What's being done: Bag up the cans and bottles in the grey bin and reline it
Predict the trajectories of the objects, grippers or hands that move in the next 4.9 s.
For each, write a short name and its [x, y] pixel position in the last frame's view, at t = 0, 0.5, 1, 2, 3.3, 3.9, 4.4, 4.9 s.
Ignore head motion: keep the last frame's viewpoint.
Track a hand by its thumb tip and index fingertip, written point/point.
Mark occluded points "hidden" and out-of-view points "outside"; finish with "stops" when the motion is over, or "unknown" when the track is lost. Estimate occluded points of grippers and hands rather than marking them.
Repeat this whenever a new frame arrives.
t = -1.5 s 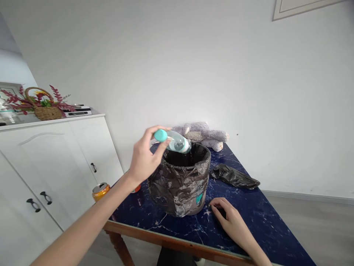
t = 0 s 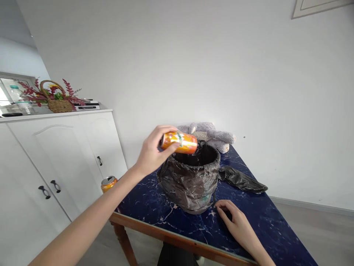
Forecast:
orange soda can: [180, 143] [189, 161] [189, 161] hidden hidden hidden hidden hidden
orange soda can: [110, 187] [110, 187] [128, 166] [197, 162] [197, 162] [197, 162] hidden hidden
black plastic trash bag: [189, 181] [189, 181] [189, 181] [189, 178] [191, 152] [196, 179] [191, 184] [194, 163]
left hand: [178, 142]/[179, 130] [132, 168]/[127, 157] [127, 166]/[117, 154] [164, 162]/[171, 171] [157, 131]/[154, 126] [124, 167]/[117, 159] [144, 196]/[152, 187] [167, 144]/[175, 145]
right hand: [219, 208]/[215, 208] [219, 207]/[215, 208] [218, 207]/[215, 208] [216, 207]/[213, 207] [226, 130]/[231, 122] [281, 197]/[280, 189] unknown

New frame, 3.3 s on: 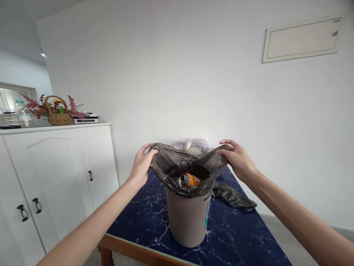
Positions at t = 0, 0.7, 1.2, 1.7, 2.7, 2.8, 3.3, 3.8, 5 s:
black plastic trash bag: [188, 170] [192, 194] [187, 199] [189, 179] [192, 166] [193, 169] [195, 166] [195, 168] [189, 181]
left hand: [159, 150]/[156, 145] [131, 183]/[123, 175] [144, 211]/[151, 203] [168, 162]/[174, 162] [195, 148]/[194, 151] [193, 150]/[193, 152] [196, 151]/[192, 157] [199, 153]/[194, 154] [207, 165]/[206, 159]
right hand: [217, 151]/[221, 144] [263, 210]/[264, 205] unknown

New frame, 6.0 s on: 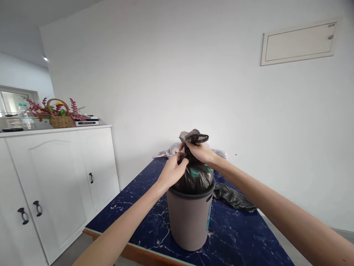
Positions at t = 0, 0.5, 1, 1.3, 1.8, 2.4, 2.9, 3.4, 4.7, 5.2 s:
black plastic trash bag: [193, 170] [188, 176] [188, 176] [185, 175] [184, 174] [186, 178] [184, 179] [182, 183] [190, 179] [191, 180]
right hand: [179, 139]/[181, 151] [195, 138]/[192, 144] [176, 159]/[191, 168] [186, 154]/[191, 163] [186, 154]/[186, 160] [178, 163]/[183, 171] [178, 168]/[181, 172] unknown

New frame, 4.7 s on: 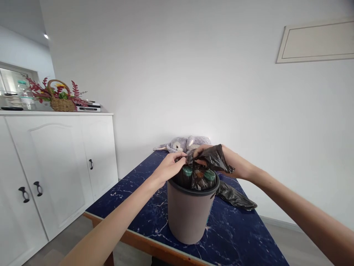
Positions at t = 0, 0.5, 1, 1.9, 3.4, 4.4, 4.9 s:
black plastic trash bag: [197, 173] [197, 174] [196, 173] [191, 176] [195, 180] [188, 180] [194, 172]
left hand: [190, 158]/[194, 162] [187, 160]/[190, 164] [191, 154]/[196, 160] [188, 150]/[185, 155] [183, 157]/[177, 160] [148, 189]/[156, 198] [152, 196]/[157, 206]
right hand: [199, 167]/[192, 162] [215, 160]/[200, 161] [205, 152]/[199, 159] [201, 165]/[191, 168] [203, 183]/[217, 185] [192, 184]/[189, 185] [193, 157]/[193, 160]

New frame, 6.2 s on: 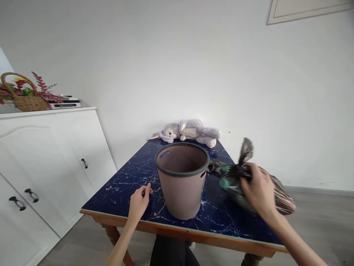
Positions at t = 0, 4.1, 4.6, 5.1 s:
black plastic trash bag: [216, 168] hidden [116, 201] [184, 204]
right hand: [243, 174]/[242, 165] [304, 170]/[287, 147] [191, 216]/[208, 250] [211, 147]/[213, 169]

